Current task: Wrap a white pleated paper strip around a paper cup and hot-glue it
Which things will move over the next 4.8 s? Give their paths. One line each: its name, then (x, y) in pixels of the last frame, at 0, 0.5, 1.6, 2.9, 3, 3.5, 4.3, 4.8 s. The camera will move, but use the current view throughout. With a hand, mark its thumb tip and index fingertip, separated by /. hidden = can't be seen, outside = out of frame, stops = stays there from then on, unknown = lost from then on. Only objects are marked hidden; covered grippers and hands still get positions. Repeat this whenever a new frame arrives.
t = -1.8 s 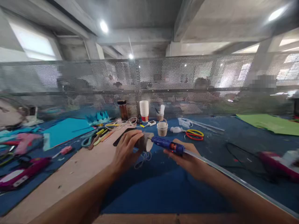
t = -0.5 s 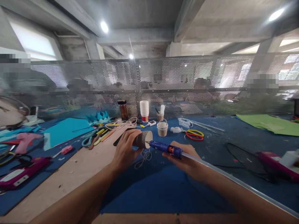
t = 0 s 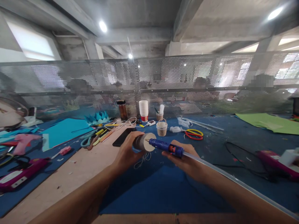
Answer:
brown-wrapped paper cup: (146, 142) (147, 144) (147, 143) (141, 135) (141, 135) (143, 137) (137, 137) (141, 142)
white pleated paper strip: (176, 129) (176, 129) (176, 129) (176, 129) (176, 129) (176, 129) (173, 128) (169, 158)
left hand: (146, 148)/(145, 134) (149, 152)/(146, 136) (149, 151)/(144, 135) (145, 144)/(138, 129) (145, 144)/(138, 129) (146, 146)/(139, 131) (147, 146)/(139, 131) (137, 148)/(141, 134)
right hand: (165, 154)/(171, 156) (166, 151)/(171, 154) (167, 148)/(172, 150) (170, 146)/(176, 148) (170, 147)/(176, 147) (175, 127)/(176, 123) (168, 122)/(163, 123) (148, 139)/(147, 136)

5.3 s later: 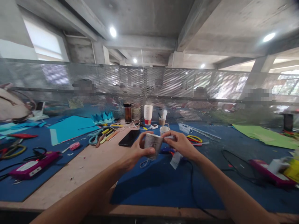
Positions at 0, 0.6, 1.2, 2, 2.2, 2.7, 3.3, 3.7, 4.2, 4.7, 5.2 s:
white pleated paper strip: (176, 158) (176, 158) (172, 163) (167, 162) (167, 162) (168, 165) stops
left hand: (155, 149)/(153, 134) (152, 147)/(147, 133) (152, 145)/(149, 138) (155, 149)/(150, 138) (155, 150)/(151, 139) (155, 150)/(152, 143) (156, 152)/(154, 142) (157, 152)/(155, 144) stops
right hand: (163, 139)/(161, 139) (166, 134)/(165, 138) (160, 142)/(160, 144) (158, 142)/(159, 143) (157, 145)/(157, 145) (157, 145)/(156, 146) stops

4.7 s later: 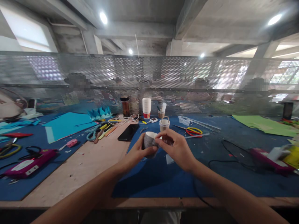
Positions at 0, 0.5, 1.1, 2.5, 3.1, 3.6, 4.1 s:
left hand: (157, 146)/(154, 139) (156, 147)/(155, 139) (152, 141)/(154, 137) (147, 137)/(154, 135) (145, 136)/(154, 137) stops
right hand: (156, 140)/(156, 140) (157, 141)/(156, 140) (156, 141)/(156, 136) (160, 137)/(162, 137) (159, 137)/(162, 138) (159, 137)/(162, 135) (158, 137)/(159, 136)

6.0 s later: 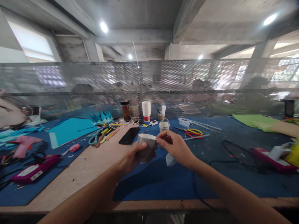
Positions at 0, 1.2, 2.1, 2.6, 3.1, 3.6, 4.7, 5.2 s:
white pleated paper strip: (169, 158) (163, 160) stops
left hand: (146, 143)/(155, 145) (152, 148)/(154, 144) (153, 147)/(154, 143) (154, 150)/(153, 144) (153, 146)/(154, 141) (155, 149)/(153, 141) (152, 147)/(153, 138) (151, 142)/(152, 136)
right hand: (157, 140)/(157, 140) (156, 143)/(155, 144) (156, 143)/(154, 141) (156, 146)/(157, 147) (158, 139)/(155, 139) (155, 144)/(154, 144) (157, 142)/(155, 141) (155, 145)/(159, 139)

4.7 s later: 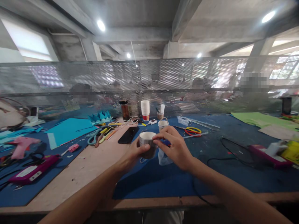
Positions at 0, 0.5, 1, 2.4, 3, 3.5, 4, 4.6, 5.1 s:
white pleated paper strip: (162, 157) (161, 158) (161, 156) (159, 143) (158, 144) (159, 145) (161, 150) (158, 143) (153, 142)
right hand: (155, 140)/(153, 139) (153, 144)/(158, 138) (159, 134)/(157, 135) (162, 137)/(154, 138) (161, 138)/(154, 136) (159, 138)/(156, 135) (164, 137)/(161, 138) (155, 139)/(154, 139) (154, 142)/(154, 143)

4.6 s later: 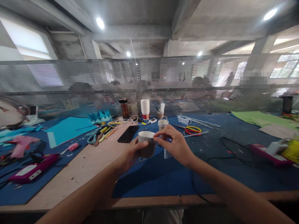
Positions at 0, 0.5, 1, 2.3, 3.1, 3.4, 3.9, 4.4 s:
brown-wrapped paper cup: (147, 144) (148, 145) (148, 146) (148, 145) (148, 145) (149, 145) (146, 138) (146, 137)
white pleated paper strip: (157, 142) (153, 141) (153, 141) (151, 141) (150, 141) (150, 140) (150, 143) (151, 144)
left hand: (148, 142)/(152, 137) (150, 145)/(154, 139) (150, 144)/(154, 140) (153, 145)/(154, 138) (152, 143)/(155, 138) (151, 143)/(155, 138) (153, 146)/(148, 130) (153, 147)/(145, 129)
right hand: (155, 138)/(154, 138) (154, 141)/(154, 142) (154, 140)/(154, 141) (153, 142)/(152, 141) (154, 140)/(154, 141) (156, 136)/(154, 141) (157, 140)/(152, 135) (153, 145)/(151, 142)

